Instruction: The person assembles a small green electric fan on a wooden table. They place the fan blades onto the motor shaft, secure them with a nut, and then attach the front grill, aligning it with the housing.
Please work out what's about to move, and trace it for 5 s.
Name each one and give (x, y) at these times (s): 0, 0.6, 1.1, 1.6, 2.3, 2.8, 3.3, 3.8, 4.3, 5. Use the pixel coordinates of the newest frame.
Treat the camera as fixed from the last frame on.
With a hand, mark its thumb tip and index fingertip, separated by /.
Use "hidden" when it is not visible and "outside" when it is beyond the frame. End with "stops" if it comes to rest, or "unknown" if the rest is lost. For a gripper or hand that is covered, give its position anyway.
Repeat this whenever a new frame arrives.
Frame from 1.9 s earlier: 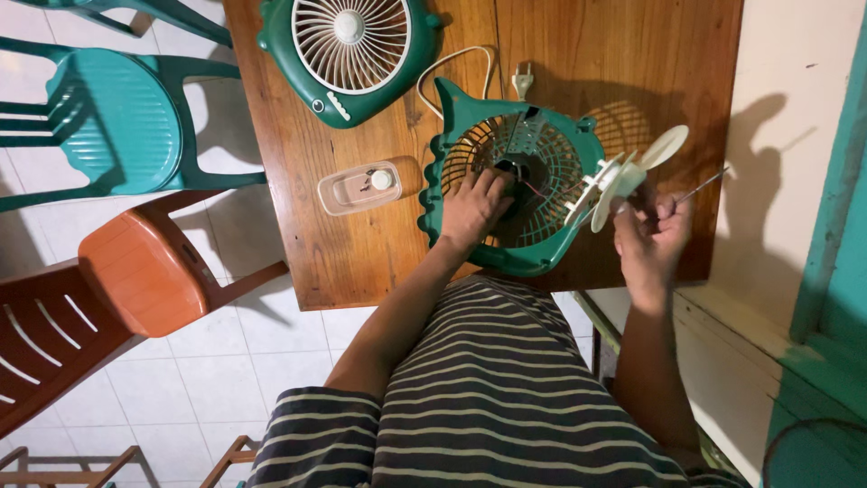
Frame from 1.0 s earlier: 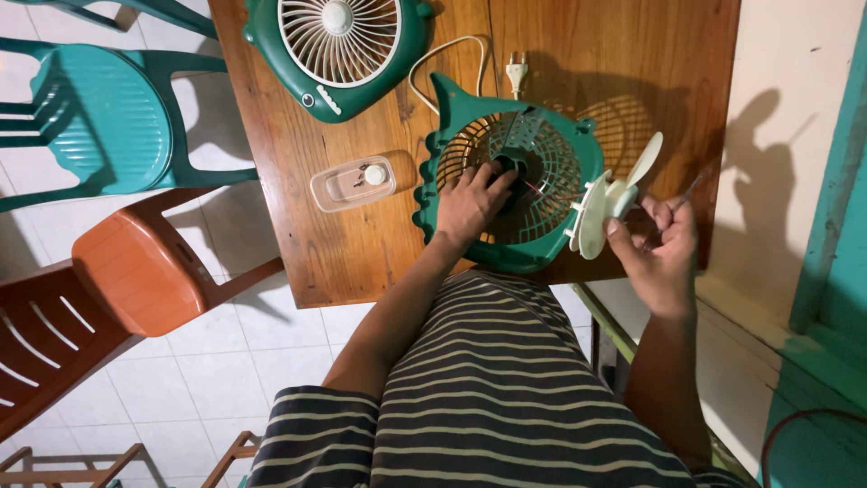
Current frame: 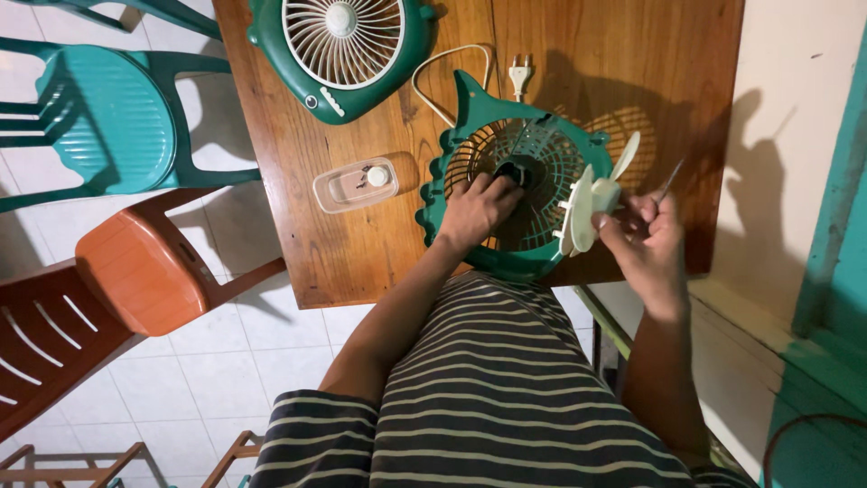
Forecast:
green fan rear housing: (518, 186) (523, 184) (528, 184) (546, 178) (532, 160) (540, 163) (557, 165) (554, 168) (550, 173) (552, 175)
white fan blade and motor assembly: (600, 197) (574, 202) (571, 207) (547, 196) (567, 175) (540, 168) (535, 174) (535, 175) (549, 175) (548, 182)
thin metal screwdriver: (661, 195) (631, 200) (622, 197) (588, 189) (614, 173) (575, 158) (571, 162) (575, 162) (592, 163) (589, 170)
left hand: (505, 209)/(520, 190) (498, 223)/(521, 205) (476, 178)/(466, 140) (486, 195)/(474, 169) (480, 188)/(445, 154) (478, 181)/(454, 149) (497, 192)/(481, 165) stops
right hand: (603, 219)/(640, 214) (570, 219)/(609, 216) (566, 220)/(604, 218) (533, 213)/(572, 212) (563, 191)/(597, 185) (531, 185)/(565, 179) (525, 195)/(563, 174) (518, 189)/(559, 171) (537, 185)/(582, 176) (531, 191)/(576, 185)

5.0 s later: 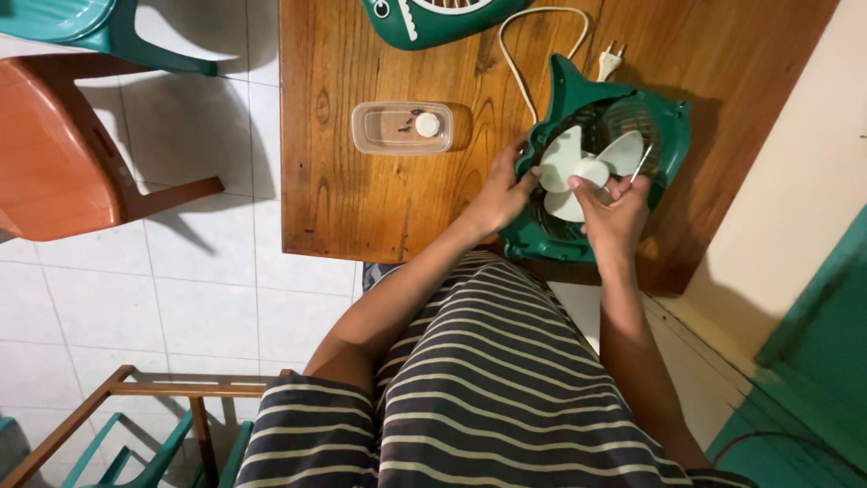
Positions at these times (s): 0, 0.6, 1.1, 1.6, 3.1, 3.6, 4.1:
thin metal screwdriver: (637, 172) (627, 172) (621, 162) (605, 168) (566, 178) (568, 169) (574, 162)
right hand: (573, 177)/(616, 184) (568, 179)/(608, 176) (565, 176)/(608, 177) (572, 209)/(608, 170) (538, 218)/(577, 177) stops

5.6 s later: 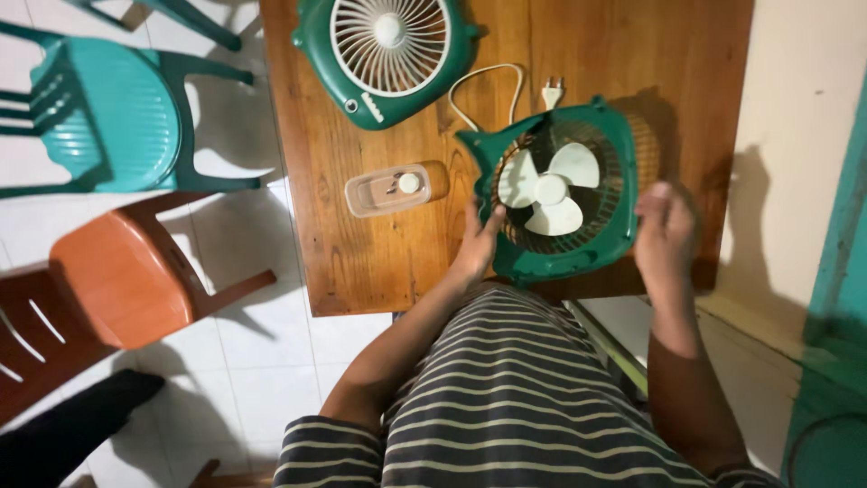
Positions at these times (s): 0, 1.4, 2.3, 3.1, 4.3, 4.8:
green fan rear housing: (555, 190) (548, 175) (540, 175) (546, 180) (547, 180) (556, 176)
white fan blade and motor assembly: (550, 188) (528, 166) (535, 172) (547, 180) (542, 184) (541, 176)
left hand: (501, 206)/(479, 191) (533, 186)/(568, 131) (549, 188)/(583, 132) (530, 205)/(581, 151) (529, 208)/(577, 162) (543, 202)/(577, 148)
right hand: (651, 186)/(640, 201) (603, 184)/(614, 171) (602, 189)/(611, 174) (603, 189)/(608, 167) (603, 185)/(629, 163) (613, 195)/(647, 158)

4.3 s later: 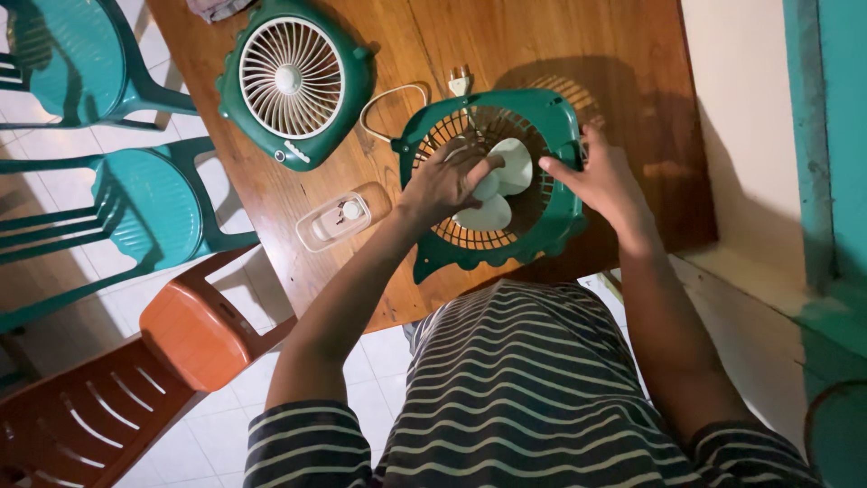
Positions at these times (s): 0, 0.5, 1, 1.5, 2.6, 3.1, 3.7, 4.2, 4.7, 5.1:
green fan rear housing: (492, 176) (492, 172) (487, 170) (488, 173) (487, 181) (485, 182) (485, 182) (484, 182) (488, 187) (488, 195)
white fan blade and motor assembly: (484, 183) (483, 174) (481, 163) (477, 172) (481, 176) (482, 180) (484, 185) (485, 183) (484, 192) (482, 200)
left hand: (480, 209)/(501, 155) (495, 199)/(501, 139) (475, 164)/(492, 151) (488, 187)/(505, 164) (465, 193)/(506, 152) (465, 200)/(507, 169) (465, 198)/(511, 174) (489, 208)/(502, 183) (482, 171)/(471, 129) (483, 184)/(472, 154)
right hand: (547, 166)/(578, 132) (554, 176)/(581, 126) (552, 171)/(575, 125) (553, 173)/(574, 126) (557, 177)/(579, 130) (557, 175)/(579, 130) (556, 175)/(579, 131) (537, 168)/(570, 117) stops

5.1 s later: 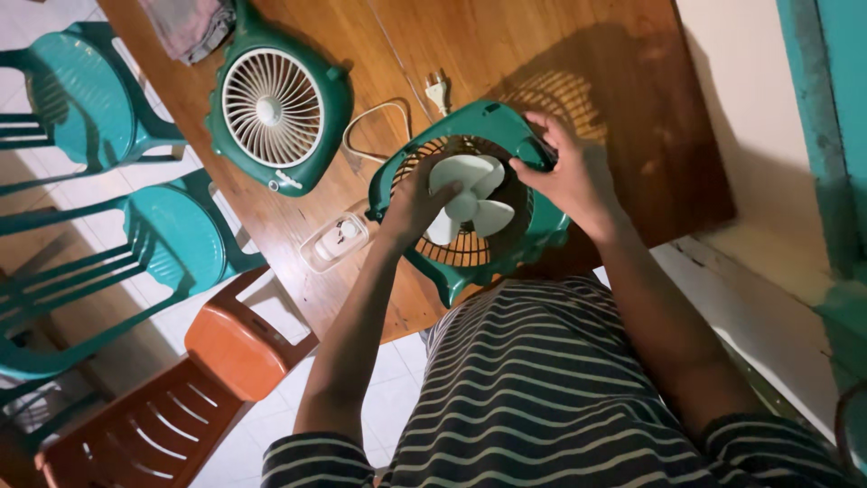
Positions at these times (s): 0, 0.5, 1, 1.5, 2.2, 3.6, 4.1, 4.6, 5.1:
green fan rear housing: (467, 198) (464, 199) (463, 200) (461, 192) (477, 179) stops
white fan blade and motor assembly: (462, 203) (462, 204) (464, 203) (465, 197) (461, 187) (459, 192) (469, 179) (473, 179) (483, 182)
thin metal screwdriver: hidden hidden hidden hidden (508, 206) (487, 215) (504, 217) (522, 218) hidden
left hand: (459, 188)/(446, 156) (462, 184)/(455, 157) (474, 184)/(459, 144) (473, 176)/(457, 146) (473, 170)/(462, 131) (475, 175)/(466, 137) (474, 161)/(467, 134) (477, 157)/(464, 121) (494, 162)/(478, 116)
right hand: (512, 159)/(528, 111) (512, 162)/(526, 116) (509, 162)/(523, 116) (511, 176)/(535, 114) (518, 230)/(516, 209) (504, 227)/(503, 225) (465, 263)/(458, 248) (507, 239)/(529, 230) (465, 250)/(505, 213)

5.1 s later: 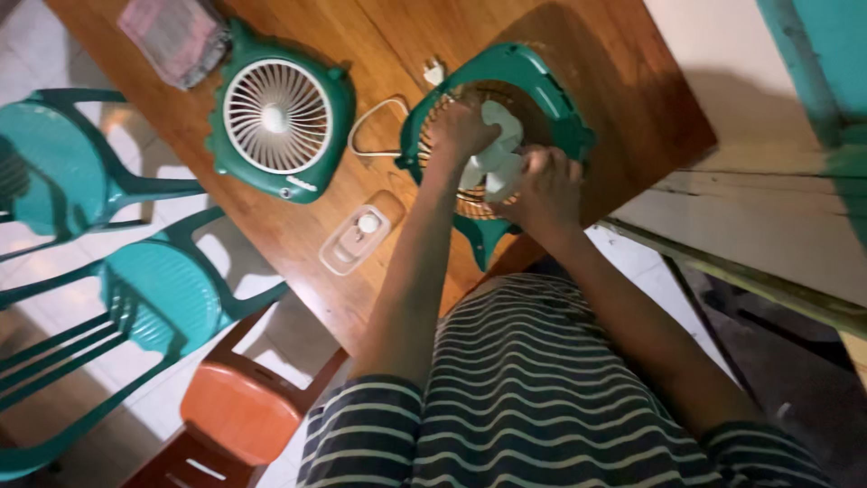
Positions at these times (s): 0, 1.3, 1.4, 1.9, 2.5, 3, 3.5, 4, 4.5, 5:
green fan rear housing: (496, 146) (496, 146) (496, 146) (496, 146) (496, 146) (496, 146) (496, 146) (496, 146) (499, 153) (488, 162)
thin metal screwdriver: hidden (541, 159) (545, 182) (513, 181) (516, 178) (516, 179) (520, 179) (568, 153) (616, 127) (612, 118)
left hand: (501, 130)/(479, 94) (487, 125)/(478, 97) (486, 123)/(478, 97) (482, 118)/(469, 95) (481, 123)/(468, 98) (475, 129)/(461, 102) (479, 131)/(470, 106) (485, 136)/(471, 100) (485, 134)/(480, 107) (482, 146)/(485, 112)
right hand: (491, 208)/(527, 157) (555, 189)/(552, 165) (553, 199)/(552, 173) (518, 189)/(525, 186) (521, 185)/(526, 178) (521, 189)/(526, 183) (523, 189)/(527, 186) (533, 199)/(534, 192) (562, 158)/(582, 141) (559, 155)/(589, 137)

